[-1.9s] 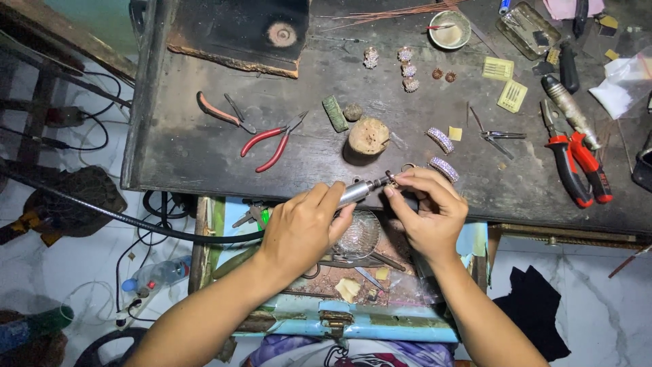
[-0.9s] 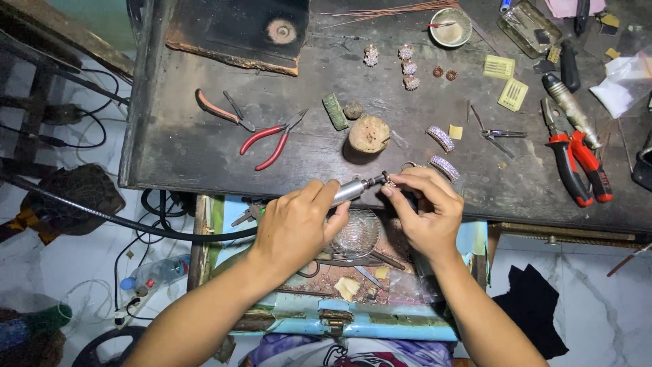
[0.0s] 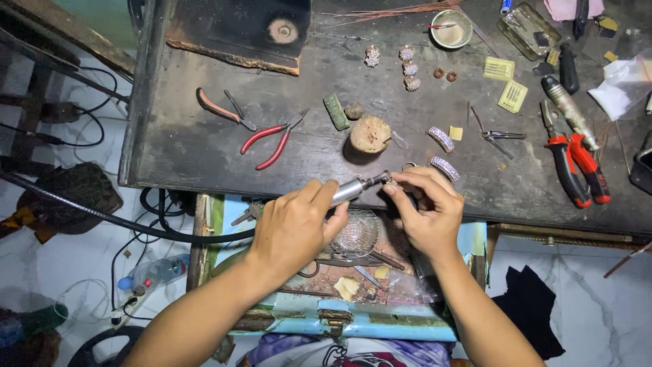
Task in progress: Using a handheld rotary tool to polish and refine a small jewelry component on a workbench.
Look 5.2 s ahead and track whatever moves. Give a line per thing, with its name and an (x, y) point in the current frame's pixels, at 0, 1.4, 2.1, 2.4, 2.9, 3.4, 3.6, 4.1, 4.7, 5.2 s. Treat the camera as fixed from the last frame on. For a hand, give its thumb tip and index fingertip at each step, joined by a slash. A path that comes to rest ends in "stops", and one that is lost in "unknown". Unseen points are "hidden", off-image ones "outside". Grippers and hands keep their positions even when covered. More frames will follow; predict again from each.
silver rotary tool handpiece with black flexible shaft: (340, 194) (340, 194) (343, 197) (343, 195) (343, 195) (329, 184) (331, 184) (340, 192) stops
left hand: (343, 207)/(337, 190) (345, 208)/(334, 191) (346, 211)/(337, 194) (345, 210)/(338, 193) (347, 209)/(336, 193) (341, 196)/(324, 186) (342, 195)/(326, 188) (350, 203)/(333, 196) stops
right hand: (386, 183)/(393, 177) (391, 184)/(399, 178) (387, 185)/(394, 184) (385, 186)/(392, 185) (384, 186)/(392, 185) (393, 187)/(404, 183) (393, 187)/(404, 184) (402, 187)/(409, 178) (401, 188)/(409, 181) (397, 189)/(406, 183)

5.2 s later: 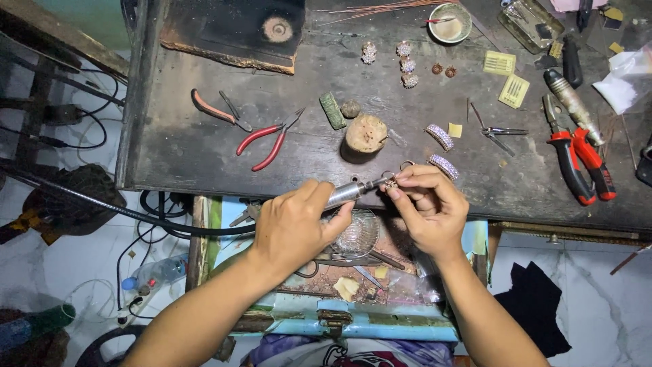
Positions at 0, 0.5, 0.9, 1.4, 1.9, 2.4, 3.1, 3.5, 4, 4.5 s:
right hand: (395, 189)/(403, 183) (398, 187)/(405, 179) (388, 189)/(399, 176) (390, 189)/(398, 174) (390, 189)/(396, 174) (389, 190)/(395, 178) (397, 186)/(400, 174) (389, 192)/(394, 174) stops

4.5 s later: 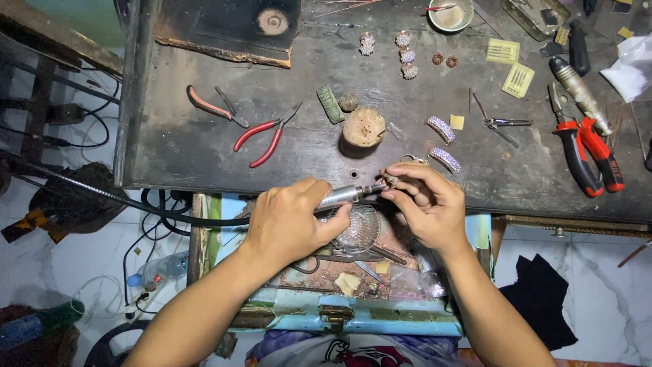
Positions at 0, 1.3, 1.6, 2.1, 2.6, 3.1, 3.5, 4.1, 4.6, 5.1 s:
silver rotary tool handpiece with black flexible shaft: (335, 197) (334, 196) (331, 195) (334, 197) (331, 196) (331, 196) (328, 193) (331, 196) (324, 189) (323, 185)
left hand: (346, 209)/(327, 200) (344, 209)/(326, 201) (342, 207)/(324, 198) (344, 210)/(327, 202) (342, 210)/(323, 202) (341, 211)/(324, 203) (338, 208)/(321, 199) (340, 211)/(323, 201) (334, 201)/(317, 194) (333, 197)/(318, 187)

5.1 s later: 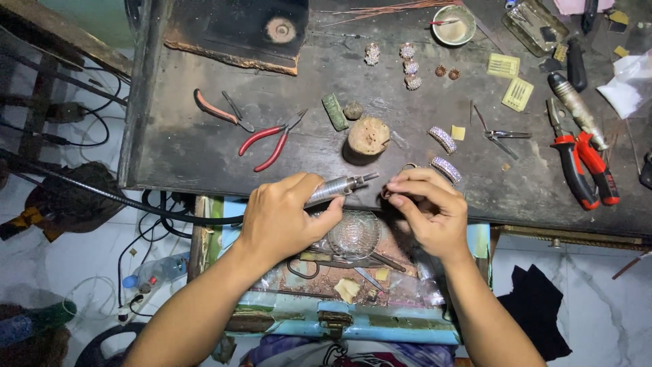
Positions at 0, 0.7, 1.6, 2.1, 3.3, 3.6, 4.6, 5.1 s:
silver rotary tool handpiece with black flexible shaft: (327, 190) (337, 196) (339, 201) (336, 199) (327, 194) (335, 204) stops
left hand: (337, 202)/(322, 192) (347, 207)/(329, 198) (348, 214)/(331, 204) (347, 212)/(328, 202) (337, 208)/(319, 196) (345, 217)/(326, 204) stops
right hand: (389, 194)/(391, 186) (395, 191)/(403, 177) (389, 194)/(401, 187) (389, 195)/(399, 183) (387, 195)/(396, 178) (386, 194)/(390, 183) stops

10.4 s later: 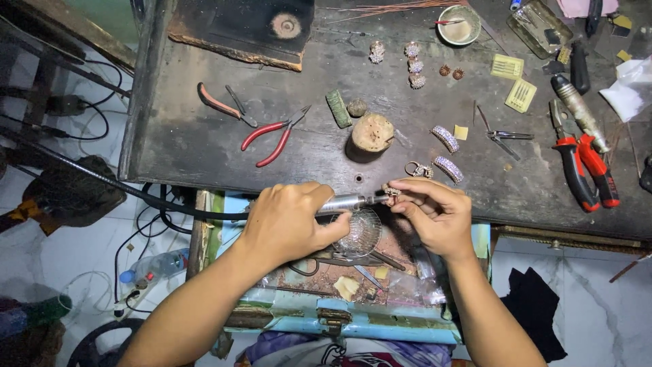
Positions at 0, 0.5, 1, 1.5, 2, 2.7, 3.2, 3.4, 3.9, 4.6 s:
silver rotary tool handpiece with black flexible shaft: (336, 204) (333, 201) (334, 200) (337, 205) (332, 200) (336, 204) (326, 185) stops
small ornate metal ring: (390, 194) (392, 194) (391, 194) (392, 196) (392, 194) (392, 195) (396, 198) (397, 200) (397, 198) (403, 204)
left hand: (344, 217)/(326, 208) (341, 214)/(322, 204) (342, 213)/(322, 203) (344, 220)/(324, 210) (341, 214)/(321, 204) (344, 216)/(324, 207) (336, 197)/(318, 190) stops
right hand: (394, 201)/(395, 185) (397, 201)/(398, 184) (397, 202)/(398, 185) (389, 205)/(393, 190) (395, 202)/(397, 186) (396, 201)/(396, 180) (393, 208)/(412, 196) (390, 210)/(409, 198) (389, 205)/(409, 201) (396, 212)/(416, 201)

